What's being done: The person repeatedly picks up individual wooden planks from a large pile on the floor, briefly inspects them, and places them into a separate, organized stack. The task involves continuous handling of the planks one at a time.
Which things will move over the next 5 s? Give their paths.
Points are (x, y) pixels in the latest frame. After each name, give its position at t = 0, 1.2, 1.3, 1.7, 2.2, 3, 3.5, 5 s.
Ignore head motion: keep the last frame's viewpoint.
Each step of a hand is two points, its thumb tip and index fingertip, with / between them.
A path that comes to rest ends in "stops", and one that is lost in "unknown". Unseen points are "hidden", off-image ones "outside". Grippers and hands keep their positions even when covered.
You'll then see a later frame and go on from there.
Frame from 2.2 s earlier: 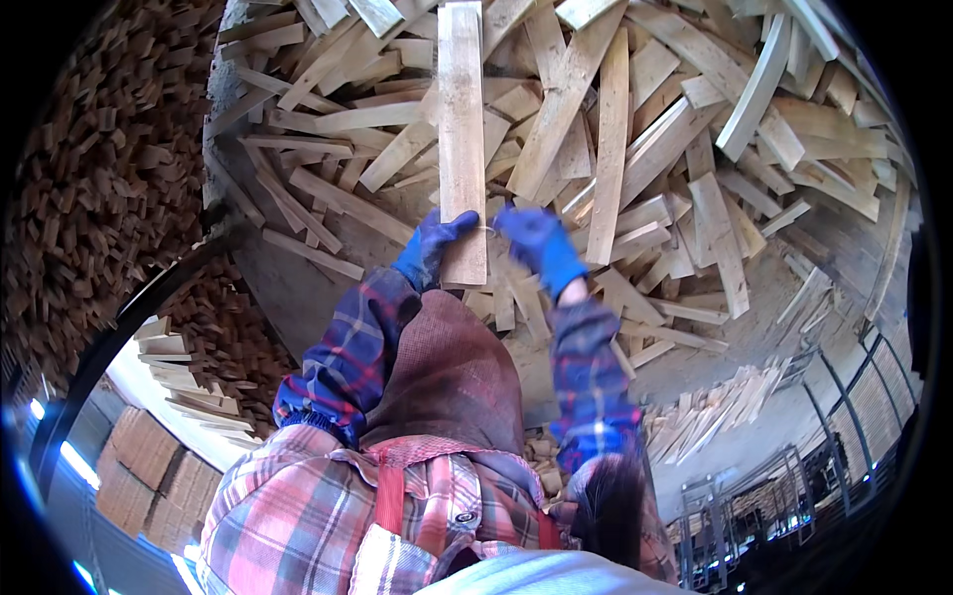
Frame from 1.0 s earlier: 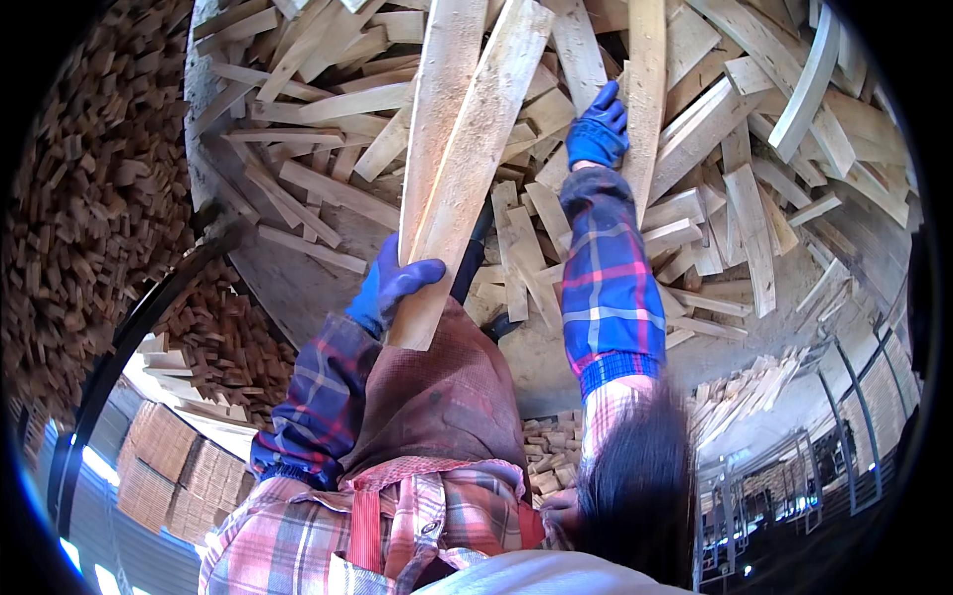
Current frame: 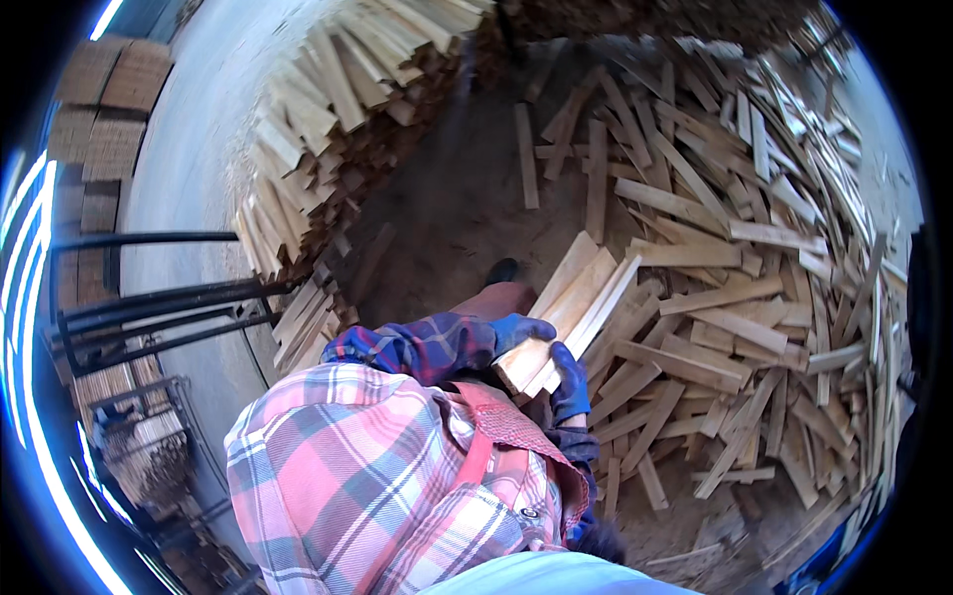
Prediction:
long pale wooden plank: (777, 235) (777, 235) (777, 235) (777, 235) (769, 242) (720, 187) (719, 198) hidden
wide tan wooden plank: hidden (692, 250) (692, 250) (692, 250) (692, 250) (763, 264) (681, 231) hidden
left hand: (555, 331)/(555, 333) (535, 278)/(526, 282) (559, 256)/(552, 260) (583, 211)/(581, 218) (663, 174)/(657, 177) (675, 199)/(677, 188) (706, 209)/(690, 223) unknown
right hand: (559, 346)/(559, 336) (574, 506)/(575, 500) (549, 430)/(542, 425) (682, 306)/(675, 308) (729, 230)/(720, 236) (747, 243)/(739, 248) (758, 242)/(759, 244) unknown

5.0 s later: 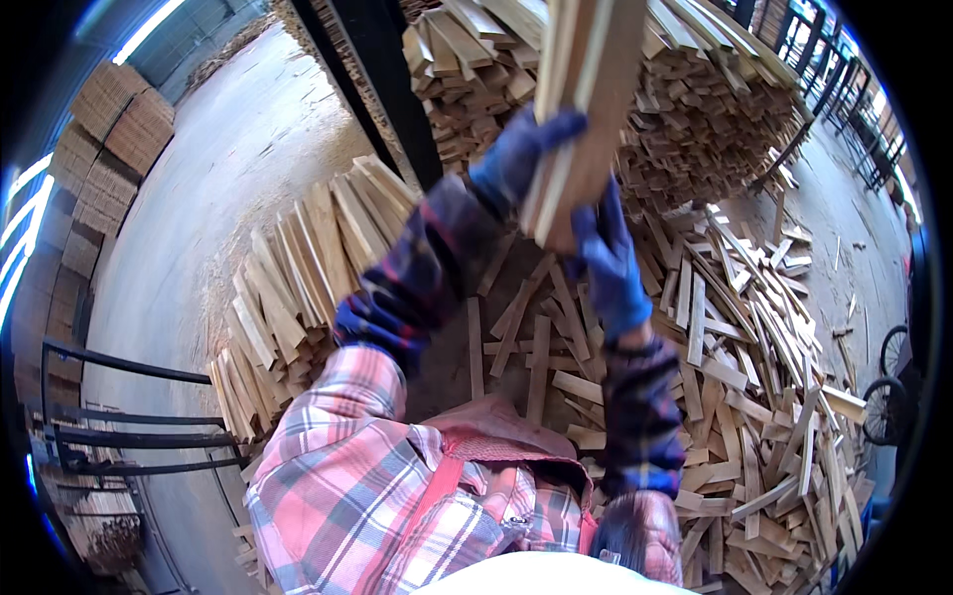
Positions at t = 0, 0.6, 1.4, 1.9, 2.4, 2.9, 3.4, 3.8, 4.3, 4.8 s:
whitish wooden plank: hidden hidden (631, 369) (596, 402) (579, 408) (599, 409) (587, 414) (560, 409) (522, 391) (569, 355)
light tan wooden plank: hidden hidden (663, 376) (663, 376) (641, 373) (623, 408) (613, 408) (577, 399) (528, 382) (576, 350)
golden wooden plank: (657, 460) (657, 460) (657, 460) (657, 460) (657, 460) (657, 460) (644, 475) (561, 424) (528, 399) (578, 372)
left hand: (580, 119)/(585, 117) (515, 298)/(520, 305) (547, 435)/(543, 441) (592, 420)/(588, 426) (572, 438)/(566, 441) (595, 432)/(590, 441) (581, 437)/(571, 440) (560, 429)/(554, 438) (528, 411)/(530, 419) (555, 400)/(542, 388)
right hand: (584, 208)/(595, 171) (584, 375)/(580, 375) (637, 413)/(653, 396) (609, 412)/(609, 421) (653, 393)/(660, 386) (605, 445)/(607, 440) (643, 464)/(650, 475) (566, 415)/(559, 418) (536, 406)/(526, 415) (544, 428)/(542, 424)

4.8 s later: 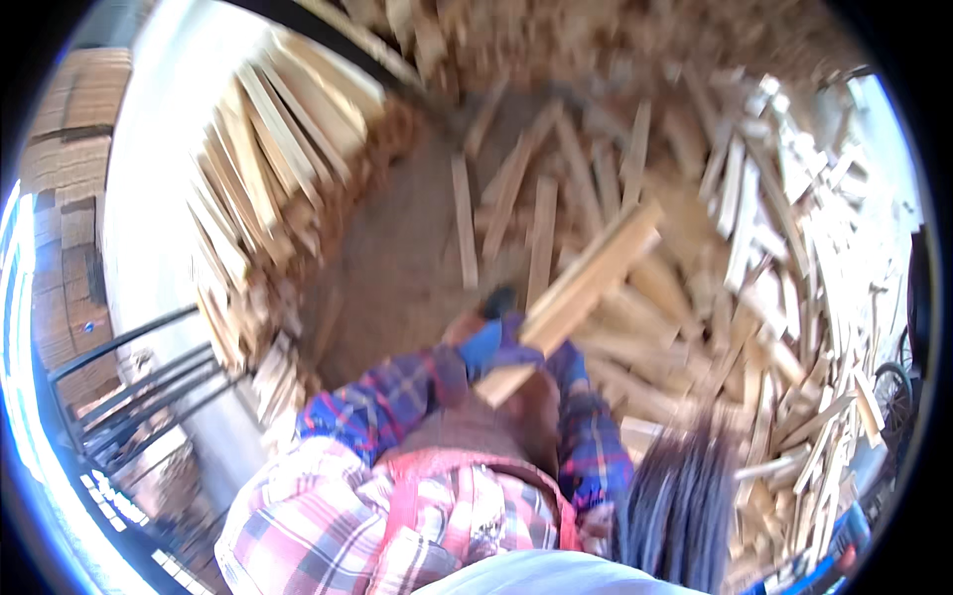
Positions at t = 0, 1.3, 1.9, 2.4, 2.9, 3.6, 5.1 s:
narrow wooden plank: (465, 220) (465, 220) (465, 220) (475, 249) (474, 233) (617, 300) (496, 253)
slim tan wooden plank: (484, 119) (484, 119) (479, 162) (474, 200) (473, 205) hidden hidden
narrow brownish wooden plank: (518, 201) (518, 201) (518, 199) (546, 222) (555, 236) (608, 271) hidden
wide brown wooden plank: (542, 238) (542, 238) (542, 238) (542, 238) (544, 259) (597, 284) (443, 279)
tan wooden plank with dark streak: (531, 220) (531, 220) (531, 220) (531, 220) (531, 220) (535, 218) (496, 231)
light wooden plank: hidden (515, 178) (515, 178) (515, 178) (515, 178) (515, 178) (492, 218)
left hand: (543, 358)/(532, 327) (497, 201)/(501, 195) (491, 151)/(480, 132) (486, 254)/(469, 237) (482, 246)/(478, 244) (508, 231)/(508, 211) (462, 247)/(453, 222)
right hand: (545, 348)/(544, 340) (525, 316)/(520, 312) (494, 239)/(515, 238) (519, 281)/(529, 274) (545, 281)/(566, 273) (569, 336)/(580, 329) (487, 257)/(474, 251)

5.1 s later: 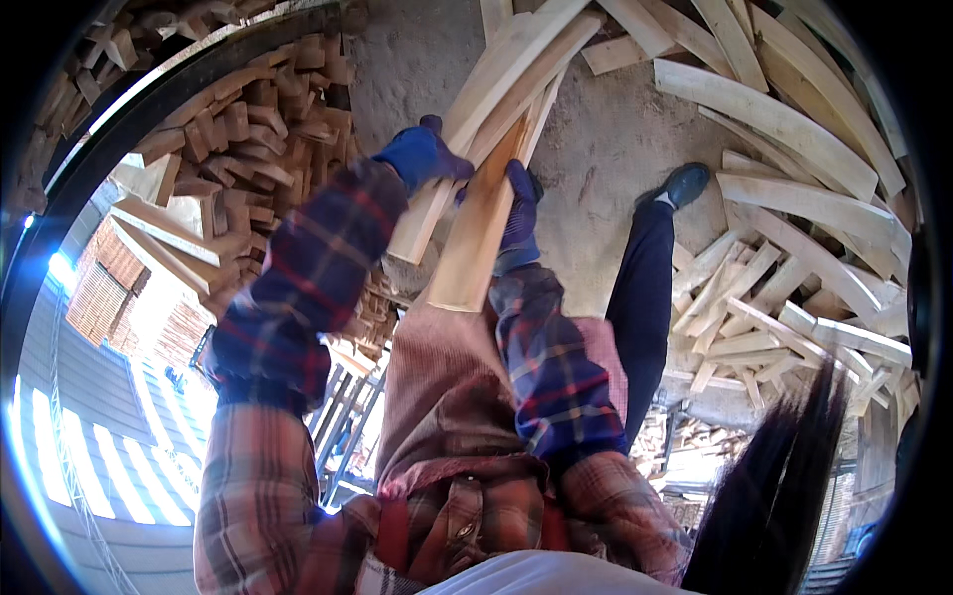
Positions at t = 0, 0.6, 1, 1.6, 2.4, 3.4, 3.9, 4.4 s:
narrow wooden plank: (533, 141) (569, 239) hidden hidden hidden hidden hidden outside
wide brown wooden plank: (479, 223) (598, 213) (678, 327) hidden (810, 191) (778, 207) (788, 305) (622, 459)
tan wooden plank with dark streak: (506, 112) (569, 203) (529, 419) hidden hidden hidden hidden hidden
light wooden plank: (479, 101) (552, 160) (513, 402) hidden hidden hidden hidden hidden
left hand: (471, 170)/(439, 135) (573, 210)/(584, 222) (508, 486)/(531, 405) unknown
right hand: (518, 163)/(497, 159) (593, 197)/(573, 204) (713, 443)/(673, 388) unknown

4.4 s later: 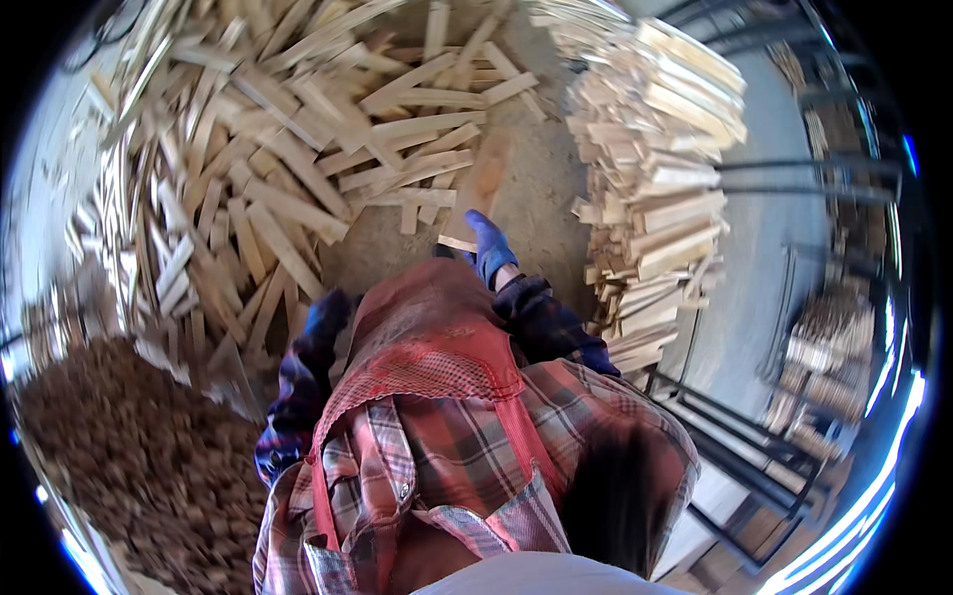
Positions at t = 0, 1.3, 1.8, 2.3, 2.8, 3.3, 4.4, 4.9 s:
smooth pale wooden plank: hidden (255, 260) (257, 246) (247, 265) (271, 289) (286, 297) (266, 285) (260, 280)
broad pale wooden plank: hidden (260, 219) (279, 197) (236, 224) (262, 229) (235, 269) (264, 288) (262, 278)
cream wooden plank: hidden hidden hidden hidden (239, 175) (239, 175) (265, 240) (289, 279)
left hand: (331, 292)/(340, 290) (317, 389)/(315, 385) (301, 272)/(291, 279) (316, 295)/(315, 295) (325, 296)/(333, 293) (327, 292)/(344, 280) (321, 295)/(336, 294) (321, 294)/(335, 290)
right hand: (467, 209)/(464, 213) (334, 223)/(340, 225) (294, 230)/(300, 230) (278, 233)/(287, 232) (249, 210)/(229, 202) (271, 253)/(258, 251) (304, 232)/(303, 225) (276, 200)/(277, 195)

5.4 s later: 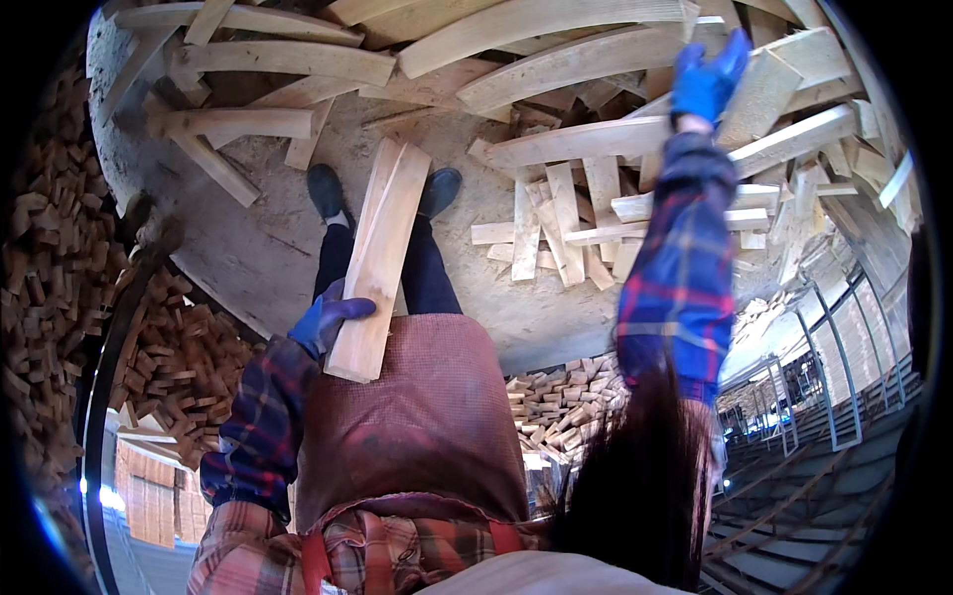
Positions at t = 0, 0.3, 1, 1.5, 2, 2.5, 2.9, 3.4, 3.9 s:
smooth pale wooden plank: (365, 245) (365, 251) (345, 260) (346, 257) (355, 247) (353, 265) (374, 239) (476, 381) (479, 488)
broad pale wooden plank: (374, 253) (373, 258) (352, 262) (356, 260) (363, 251) (362, 266) (387, 241) (478, 382) (478, 489)
cream wooden plank: (383, 260) (374, 270) (347, 279) (344, 264) (358, 252) (355, 288) (403, 282) (500, 421) (488, 518)
cream wooden plank: (581, 59) (512, 123) (357, 265) (359, 253) (373, 245) (361, 279) (415, 306) (529, 475) (495, 536)
long beige wooden plank: (543, 18) (543, 18) (543, 18) (483, 2) (333, 55) hidden hidden hidden hidden
wide pinkish wooden plank: hidden hidden hidden hidden (544, 4) (475, 248) (416, 255) (482, 389) (476, 492)
left hand: (372, 307)/(381, 291) (378, 301)/(390, 284) (357, 280)/(369, 267) (363, 290)/(371, 269) (367, 285)/(372, 264) (369, 272)/(378, 272) (394, 293)/(377, 271) (468, 409)/(448, 383) (465, 502)/(467, 486)
right hand: (689, 44)/(719, 34) (627, 103)/(642, 96) (436, 210)/(428, 195) outside (570, 10)/outside (478, 277)/(477, 276) (419, 275)/(385, 255) (481, 402)/(457, 391) (468, 497)/(468, 483)

